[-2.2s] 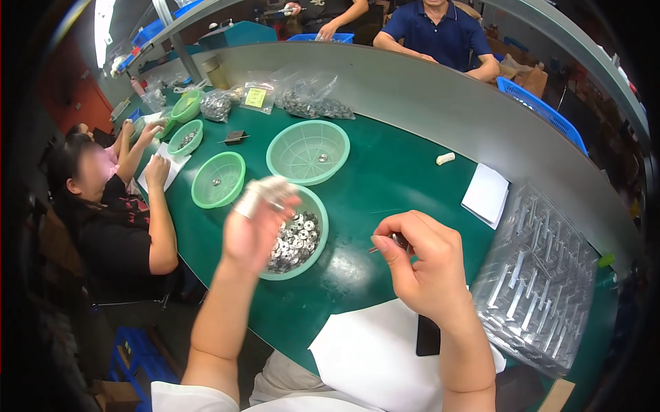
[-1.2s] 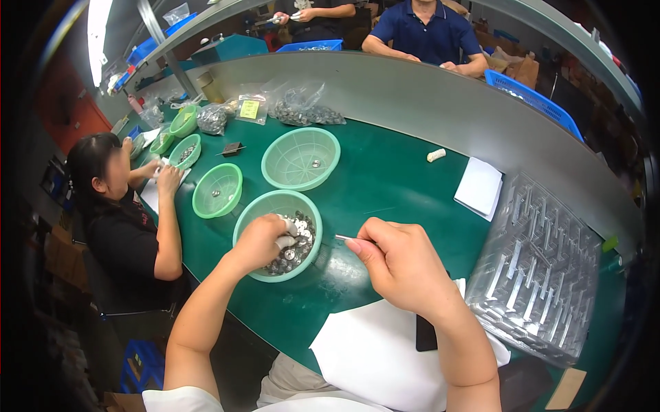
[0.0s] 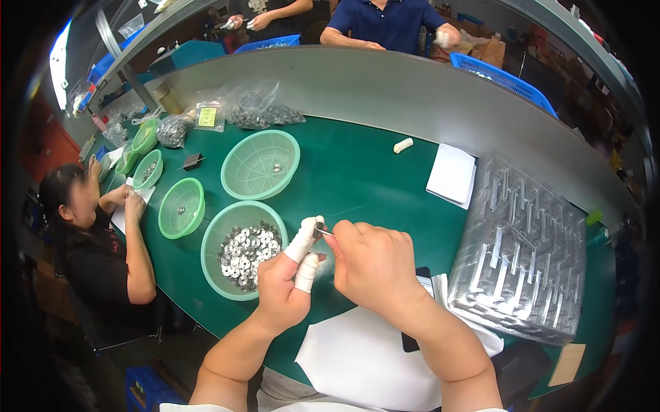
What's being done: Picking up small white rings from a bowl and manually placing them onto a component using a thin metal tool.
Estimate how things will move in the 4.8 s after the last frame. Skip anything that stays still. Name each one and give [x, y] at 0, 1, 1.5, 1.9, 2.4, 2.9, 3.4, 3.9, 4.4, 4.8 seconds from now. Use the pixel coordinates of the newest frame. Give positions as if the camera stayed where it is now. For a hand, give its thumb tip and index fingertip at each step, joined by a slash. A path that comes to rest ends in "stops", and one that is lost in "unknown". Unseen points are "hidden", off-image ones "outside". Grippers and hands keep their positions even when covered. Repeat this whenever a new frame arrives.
thin metal rod tool: [326, 233] [314, 252] [320, 241] [323, 234] [347, 209] [337, 219] [331, 229] [318, 255] [309, 268] [308, 263]
small metal ring: [319, 229] [303, 253] [312, 246] [320, 250] [325, 260] [328, 267] [314, 235] [313, 257] [300, 268] [301, 263]
left hand: [311, 256]/[313, 220] [317, 259]/[307, 250] [303, 252]/[308, 241] [311, 252]/[315, 239] [333, 265]/[338, 245] [322, 268]/[325, 261] [305, 240]/[306, 227] [301, 257]/[307, 246] [296, 270]/[303, 261] [297, 264]/[306, 255]
right hand: [337, 240]/[348, 247] [327, 253]/[335, 262] [332, 242]/[341, 252] [333, 240]/[345, 249] [358, 209]/[365, 224] [350, 218]/[363, 236] [345, 225]/[354, 243] [327, 253]/[331, 263] [325, 269]/[340, 271] [328, 263]/[333, 266]

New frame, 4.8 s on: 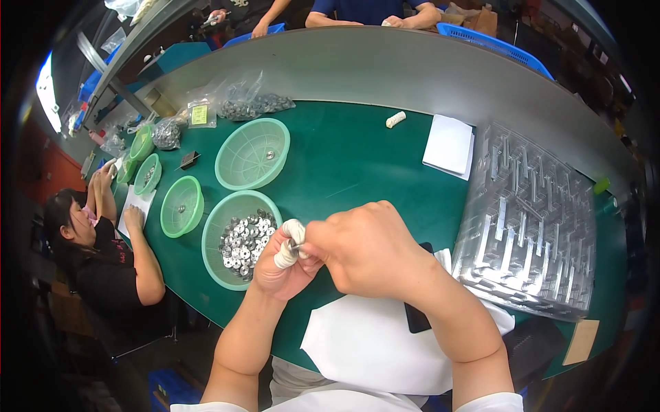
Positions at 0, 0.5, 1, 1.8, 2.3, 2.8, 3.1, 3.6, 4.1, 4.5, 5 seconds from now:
thin metal rod tool: [298, 246] [312, 237] [310, 245] [293, 242] [315, 239] [318, 243] [333, 234] [345, 199] [332, 212] [333, 208] [316, 219]
small metal ring: [292, 247] [308, 239] [309, 247] [290, 241] [313, 242] [327, 241] [344, 231] [306, 207] [273, 185] [251, 171] [251, 171]
left hand: [287, 249]/[297, 239] [323, 246]/[306, 227] [323, 251]/[315, 242] [275, 244]/[310, 248] [309, 248]/[321, 235] [310, 247]/[332, 253] [343, 255]/[326, 225] [272, 211]/[270, 205] [250, 230]/[243, 204] [263, 256]/[259, 246] [295, 210]/[298, 194]
right hand: [318, 245]/[324, 248] [323, 233]/[339, 244] [318, 241]/[331, 250] [310, 245]/[320, 247] [324, 234]/[338, 249] [324, 237]/[348, 252] [333, 228]/[354, 246] [349, 195]/[371, 213] [343, 206]/[356, 218] [331, 218]/[341, 223] [325, 220]/[332, 228]

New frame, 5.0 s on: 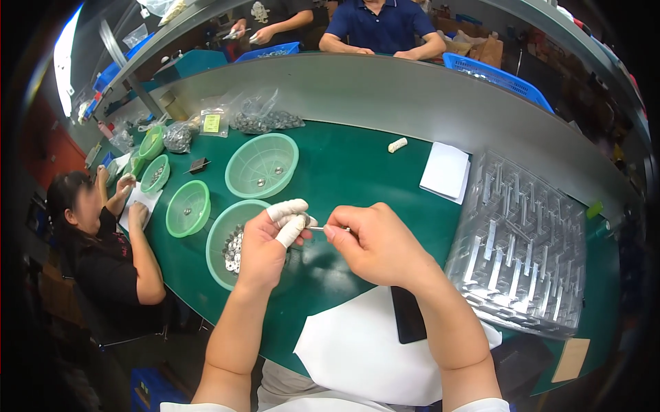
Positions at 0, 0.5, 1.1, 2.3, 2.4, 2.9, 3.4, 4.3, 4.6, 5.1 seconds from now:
thin metal rod tool: [322, 229] [331, 225] [318, 224] [319, 239] [316, 246] [318, 241] [321, 234] [341, 205] [346, 208] [339, 213]
small metal ring: [309, 222] [321, 223] [311, 226] [317, 241] [316, 247] [319, 241] [309, 235] [275, 185] [266, 173] [266, 173]
left hand: [302, 220]/[305, 206] [308, 235]/[316, 214] [304, 247]/[306, 219] [276, 224]/[326, 235] [286, 221]/[338, 241] [296, 226]/[330, 237] [309, 238]/[312, 223] [247, 185]/[256, 189] [245, 182]/[247, 173] [221, 227]/[218, 215]
right hand: [330, 230]/[335, 238] [336, 230]/[343, 234] [324, 230]/[335, 235] [328, 236]/[337, 245] [328, 241]/[337, 245] [319, 238]/[321, 230] [331, 223]/[347, 242] [356, 193]/[374, 220] [359, 195]/[379, 224] [350, 199]/[370, 226]

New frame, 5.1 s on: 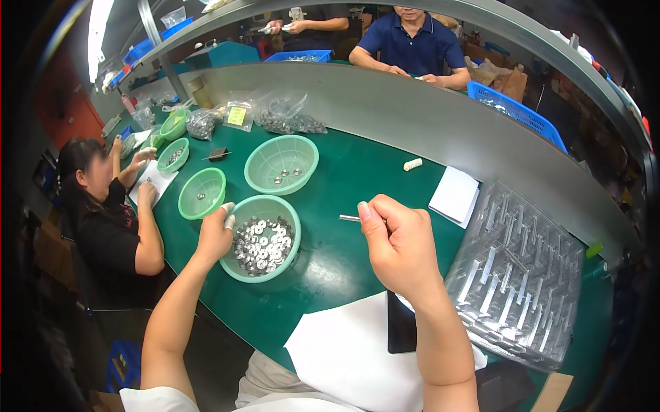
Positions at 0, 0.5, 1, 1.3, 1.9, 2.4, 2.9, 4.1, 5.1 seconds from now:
thin metal rod tool: [352, 218] [333, 225] [333, 227] [329, 230] [326, 228] [358, 199] [359, 203] [362, 211] [343, 234]
green bowl full of rings: [260, 239] [288, 236] stops
small metal ring: hidden hidden hidden hidden hidden hidden [349, 200] [349, 209] [331, 233]
left hand: [232, 217]/[231, 205] [273, 226]/[273, 203] [286, 255]/[295, 227] [297, 255]/[307, 226] [292, 234]/[291, 226] [328, 172]/[333, 166] [339, 191]/[351, 179] [354, 223]/[359, 192] [326, 234]/[340, 225]
right hand: [363, 206]/[378, 234] [342, 222]/[357, 238] [340, 224]/[356, 238] [336, 228]/[350, 240] [336, 231]/[346, 235] [365, 202]/[369, 218] [366, 207]/[367, 219] [371, 212]/[373, 233] [350, 231]/[358, 252]

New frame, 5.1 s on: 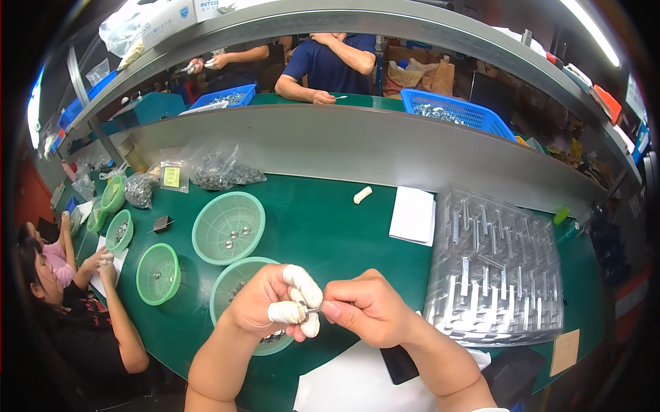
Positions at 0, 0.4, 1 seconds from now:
thin metal rod tool: [317, 310] [321, 301] [326, 288]
small metal ring: [304, 311] [308, 309] [318, 293]
left hand: [299, 313]/[310, 300] [302, 312]/[311, 301] [312, 297]/[318, 271]
right hand: [323, 308]/[337, 321] [323, 301]/[334, 325] [331, 283]/[344, 306]

